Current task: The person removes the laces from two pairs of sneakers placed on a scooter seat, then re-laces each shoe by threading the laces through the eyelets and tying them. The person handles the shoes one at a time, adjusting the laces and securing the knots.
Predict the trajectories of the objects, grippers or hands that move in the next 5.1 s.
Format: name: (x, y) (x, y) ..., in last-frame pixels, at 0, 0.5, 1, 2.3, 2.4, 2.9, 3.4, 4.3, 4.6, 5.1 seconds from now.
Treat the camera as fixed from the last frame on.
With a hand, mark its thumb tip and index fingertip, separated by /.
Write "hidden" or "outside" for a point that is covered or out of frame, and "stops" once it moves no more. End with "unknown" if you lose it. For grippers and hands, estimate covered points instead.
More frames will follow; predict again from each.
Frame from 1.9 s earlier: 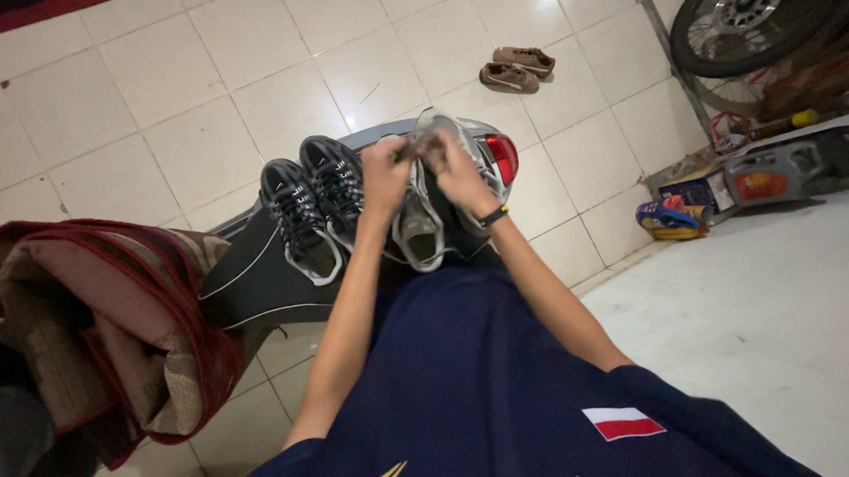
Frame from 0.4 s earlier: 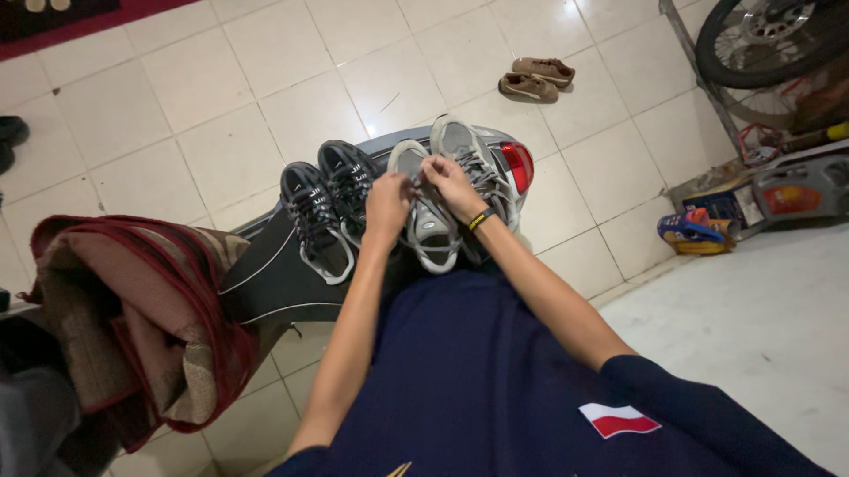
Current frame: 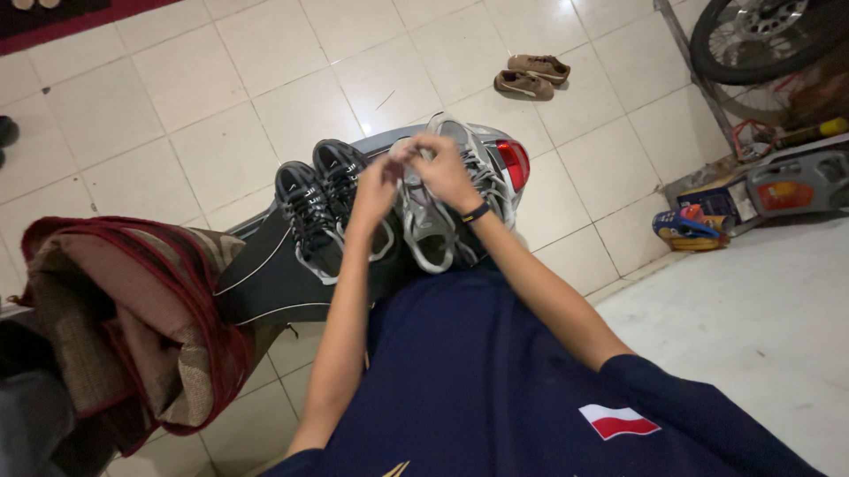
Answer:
grey sneaker: (424, 212) (421, 210) (424, 193) (420, 204) stops
grey shoelace: (409, 166) (409, 171) (412, 170) (408, 155) (409, 138) (380, 142) (443, 103) (329, 97) (424, 82) (421, 133)
left hand: (395, 167)/(404, 159) (384, 157)/(389, 118) (413, 182)/(404, 170) (398, 171)/(407, 161) (407, 178)/(407, 166) (378, 90)/(382, 94) (393, 176)/(397, 167) (327, 82)/(329, 76) (403, 126)/(394, 103) (426, 140)/(443, 146)
right hand: (404, 157)/(401, 155) (399, 171)/(400, 167) (411, 157)/(397, 151) (428, 126)/(422, 123) (419, 97)/(424, 101) (423, 157)/(422, 157) (478, 39)/(472, 47) (444, 122)/(446, 124) (464, 47)/(464, 54) (424, 95)/(418, 111)

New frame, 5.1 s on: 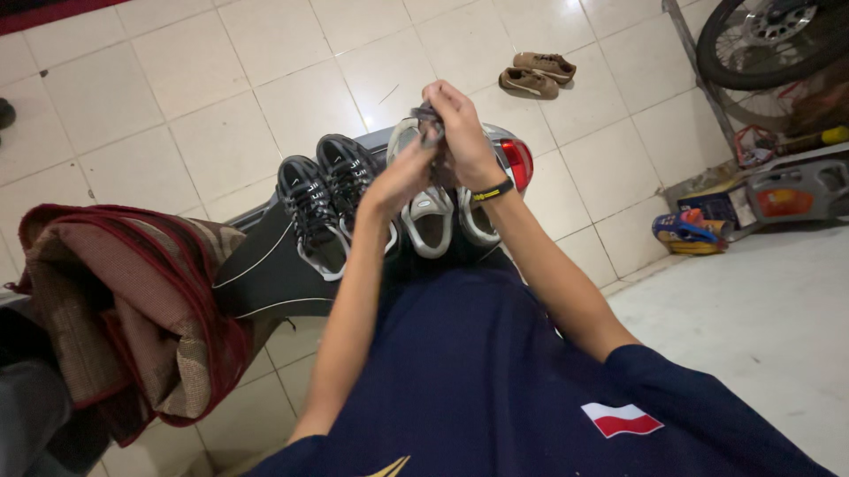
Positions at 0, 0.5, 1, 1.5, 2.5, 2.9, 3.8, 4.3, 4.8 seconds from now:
grey sneaker: (423, 196) (423, 196) (423, 196) (423, 196) (429, 186) (407, 213) stops
grey sneaker: (478, 196) (478, 196) (478, 196) (478, 196) (478, 196) (493, 187) (488, 209) (483, 199) (481, 204)
grey shoelace: (430, 122) (387, 141) (422, 155) (410, 152) (422, 155) (402, 179) stops
grey shoelace: (476, 175) (476, 175) (476, 175) (476, 175) (494, 181) (528, 182) (488, 218) (489, 203) (484, 196)
left hand: (432, 132)/(449, 140) (347, 133)/(366, 152) (408, 143)/(413, 146) (402, 152)/(413, 165) (436, 178)/(401, 142) (471, 219)/(472, 207) (434, 237)/(425, 245) (468, 220)/(467, 210) (458, 197)/(454, 198)
right hand: (432, 87)/(425, 104) (418, 137)/(411, 142) (438, 141)/(422, 144) (413, 149)/(414, 151) (485, 209)/(494, 197) (529, 168)/(534, 159) (483, 228)/(479, 221) (484, 220)/(483, 208) (477, 208)/(477, 205)

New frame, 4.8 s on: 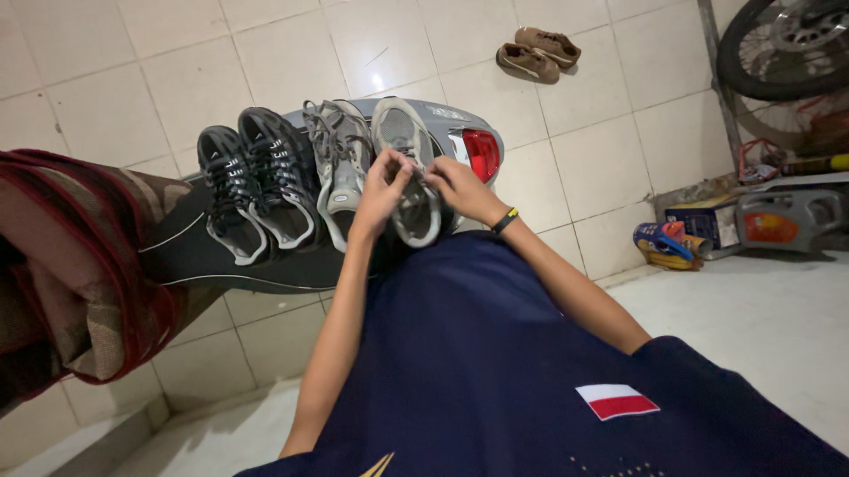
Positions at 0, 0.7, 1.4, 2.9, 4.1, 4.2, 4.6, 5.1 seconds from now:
left hand: (411, 167)/(407, 168) (399, 187)/(394, 173) (407, 187)/(401, 183) (372, 178)/(376, 165) (399, 189)/(394, 179) (397, 176)/(396, 168) (396, 172)/(387, 172) (396, 167)/(389, 163)
right hand: (430, 181)/(431, 178) (440, 148)/(437, 139) (394, 156)/(404, 147) (409, 189)/(400, 183) (427, 219)/(402, 213) (432, 163)/(426, 149) (428, 177)/(435, 176) (400, 181)/(406, 167)

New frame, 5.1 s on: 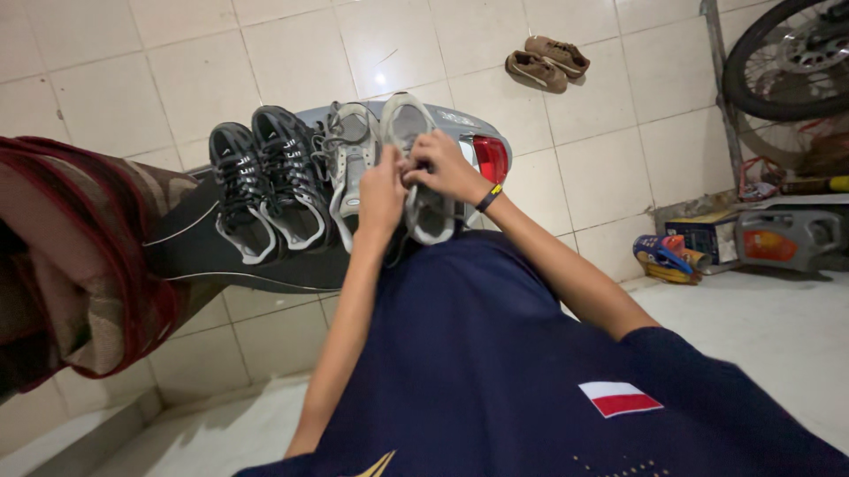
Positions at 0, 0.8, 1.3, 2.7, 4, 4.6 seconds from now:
grey sneaker: (418, 167) (425, 167) (422, 162) (422, 159) (430, 155) (428, 161)
grey shoelace: (410, 162) (415, 165) (403, 163) (426, 151) (439, 150) (432, 151)
left hand: (404, 165)/(397, 161) (400, 164)/(406, 160) (376, 166)/(379, 157) (430, 155)/(427, 150) (437, 156)/(433, 150) (426, 163)/(427, 155)
right hand: (408, 180)/(415, 166) (416, 165)/(418, 162) (409, 200)/(404, 165) (449, 149)/(447, 148) (461, 191)/(447, 176) (443, 180)/(443, 152)

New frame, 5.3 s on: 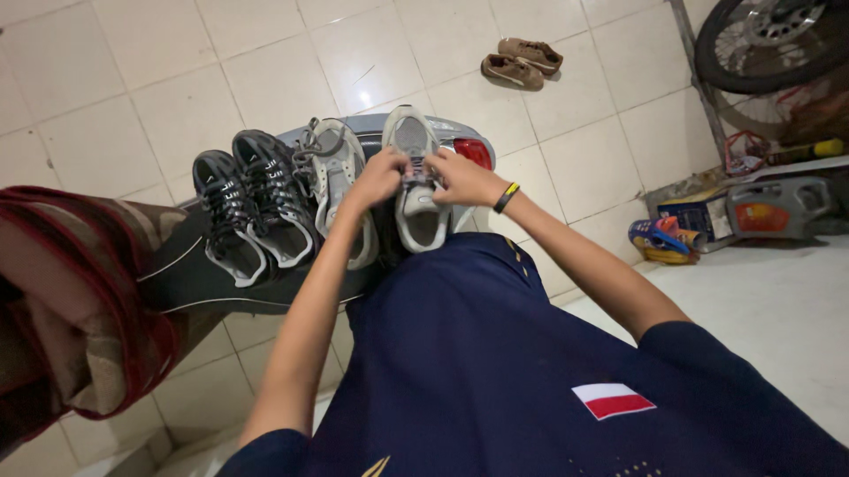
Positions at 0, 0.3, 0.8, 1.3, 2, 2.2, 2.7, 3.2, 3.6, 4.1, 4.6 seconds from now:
grey shoelace: (417, 168) (421, 165) (426, 170) (425, 170) (418, 163) (414, 165) (408, 166) (407, 162) (415, 155) (460, 139) (505, 92)
left hand: (400, 173)/(409, 172) (410, 185)/(410, 174) (415, 190)/(409, 177) (400, 157)/(391, 184) (337, 134)/(362, 167) (341, 151)/(338, 170) (300, 129)/(290, 153) (274, 147)/(254, 177) (420, 197)/(414, 170) (418, 197)/(423, 184) (413, 188)/(411, 176)
right hand: (434, 197)/(429, 174) (440, 191)/(433, 175) (444, 194)/(451, 183) (451, 186)/(467, 181) (474, 149)/(479, 164) (466, 147)/(475, 161) (467, 150)/(472, 165) (472, 145)/(478, 152) (447, 144)/(439, 150) (492, 92)/(497, 86) (580, 3)/(586, 14)

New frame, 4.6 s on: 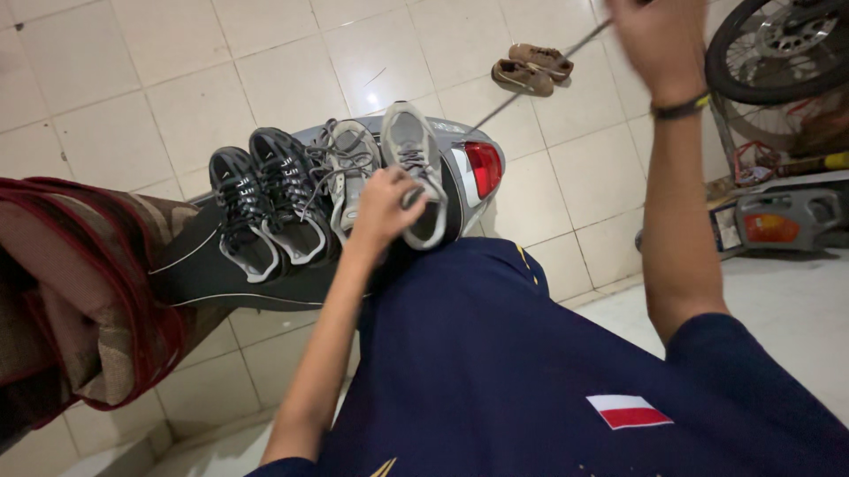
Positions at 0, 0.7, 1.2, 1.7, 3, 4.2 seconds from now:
grey sneaker: (414, 172) (414, 171) (429, 177) (429, 174) (440, 170) (422, 173)
grey shoelace: (511, 103) (414, 157) (413, 170) (384, 175) (428, 197) (415, 154)
left hand: (417, 197)/(415, 184) (405, 169)/(402, 164) (367, 133)/(371, 156) (258, 127)/(259, 166) (424, 148)/(426, 139) (409, 159)/(417, 153)
right hand: (586, 17)/(592, 28) (425, 179)/(418, 166) (448, 197)/(450, 188) (454, 193)/(457, 184) (435, 269)/(424, 274) (420, 159)/(429, 156)

